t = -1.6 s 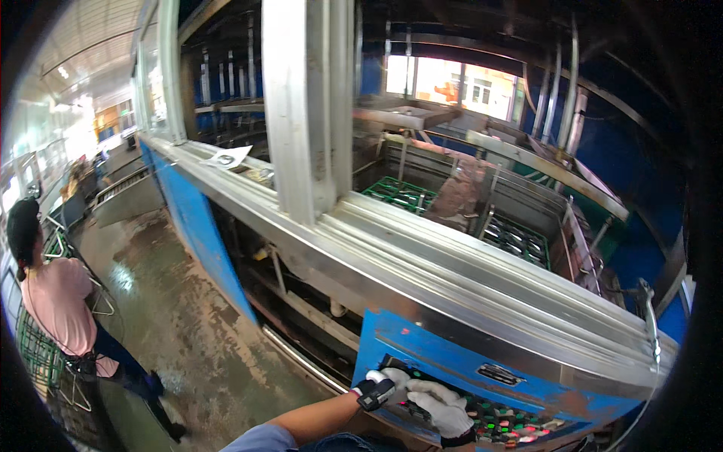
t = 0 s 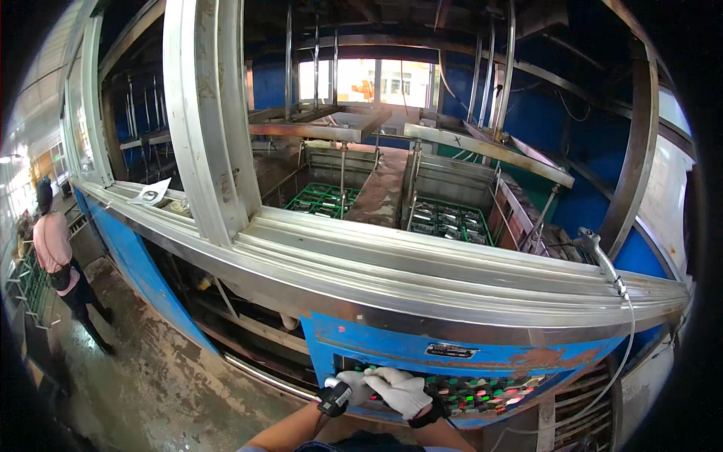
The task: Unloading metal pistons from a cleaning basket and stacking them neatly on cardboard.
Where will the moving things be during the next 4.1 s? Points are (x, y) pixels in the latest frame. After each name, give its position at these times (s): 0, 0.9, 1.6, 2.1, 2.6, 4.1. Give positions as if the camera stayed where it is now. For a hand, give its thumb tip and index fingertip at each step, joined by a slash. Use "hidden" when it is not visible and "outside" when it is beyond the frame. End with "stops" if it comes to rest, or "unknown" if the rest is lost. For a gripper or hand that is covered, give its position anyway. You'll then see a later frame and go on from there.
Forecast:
left hand: (368, 390)/(366, 387) (373, 367)/(365, 371) (381, 363)/(375, 360) (383, 364)/(375, 359) (382, 365)/(374, 366) (372, 369)/(375, 368)
right hand: (367, 379)/(367, 373) (372, 369)/(377, 371) (502, 372)/(491, 366) (550, 251)/(552, 253) (549, 251)/(551, 252) (544, 254)/(549, 255)

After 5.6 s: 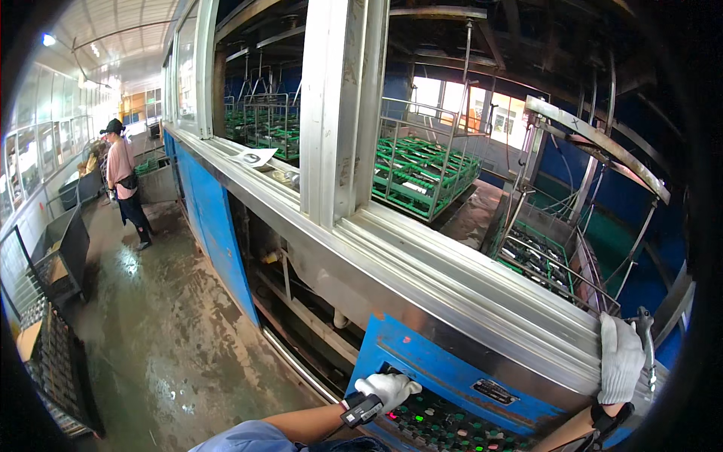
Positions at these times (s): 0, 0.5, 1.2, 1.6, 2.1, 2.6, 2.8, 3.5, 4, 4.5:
left hand: (417, 387)/(406, 389) (407, 386)/(412, 393) (409, 385)/(410, 411) (406, 385)/(409, 411) (408, 385)/(412, 412) (408, 382)/(412, 407) (406, 380)/(410, 402) (408, 381)/(414, 410) stops

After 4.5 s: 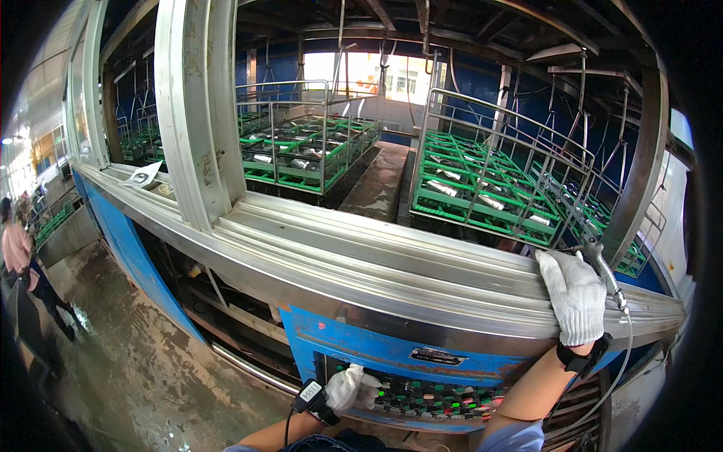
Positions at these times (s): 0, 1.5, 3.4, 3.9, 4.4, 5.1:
left hand: (357, 360)/(377, 385) (368, 373)/(372, 380) (388, 378)/(382, 380) (386, 379)/(385, 379) (388, 382)/(379, 383) (389, 388)/(379, 379)

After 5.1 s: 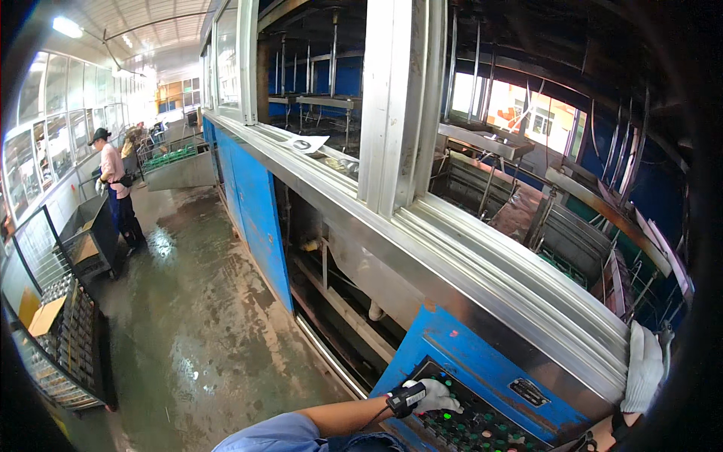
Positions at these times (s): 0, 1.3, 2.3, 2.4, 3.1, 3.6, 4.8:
left hand: (456, 414)/(448, 404) (452, 387)/(449, 394) stops

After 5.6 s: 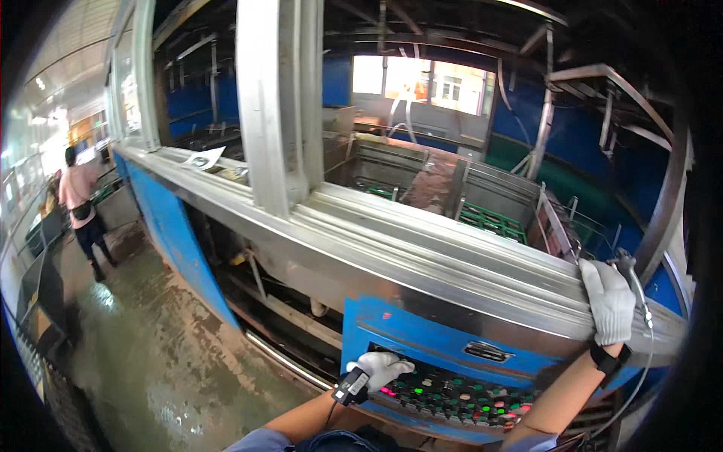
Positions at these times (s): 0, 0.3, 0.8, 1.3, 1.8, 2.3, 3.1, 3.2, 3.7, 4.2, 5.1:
metal air blow gun with hose: (628, 272) (628, 272) (628, 272) (628, 272) (628, 272) (628, 272) (628, 272) (628, 272) (626, 271) (668, 285) hidden
left hand: (411, 368)/(409, 366) (406, 369)/(405, 369) (409, 370)/(403, 371) (403, 370)/(405, 370) (404, 370)/(405, 369) (407, 369)/(397, 373) (404, 371)/(405, 371) (405, 372)/(406, 372) (411, 383)/(397, 385) (457, 435)/(445, 434) (510, 402)/(500, 393)
right hand: (590, 269)/(593, 271) (588, 266)/(590, 271) (587, 265)/(590, 271) (587, 266)/(589, 271) (588, 265)/(589, 272) (587, 266)/(589, 271) (588, 267)/(590, 268) (589, 269)/(591, 269) (629, 287)/(642, 274) (656, 309)/(658, 307) unknown

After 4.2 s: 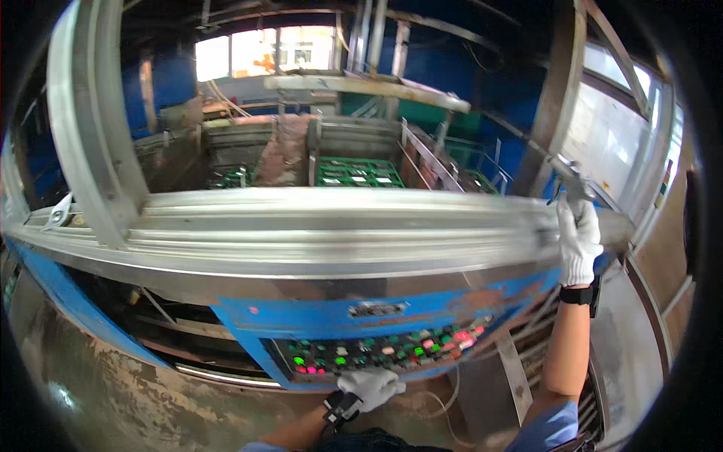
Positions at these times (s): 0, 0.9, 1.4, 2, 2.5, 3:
metal air blow gun with hose: (573, 181) outside outside outside outside outside
left hand: (403, 385)/(392, 388) (441, 331)/(427, 326) (420, 300)/(411, 296) (414, 286)/(415, 289) (410, 279)/(410, 288) (411, 278)/(409, 288)
right hand: (565, 207)/(567, 204) outside outside outside outside outside

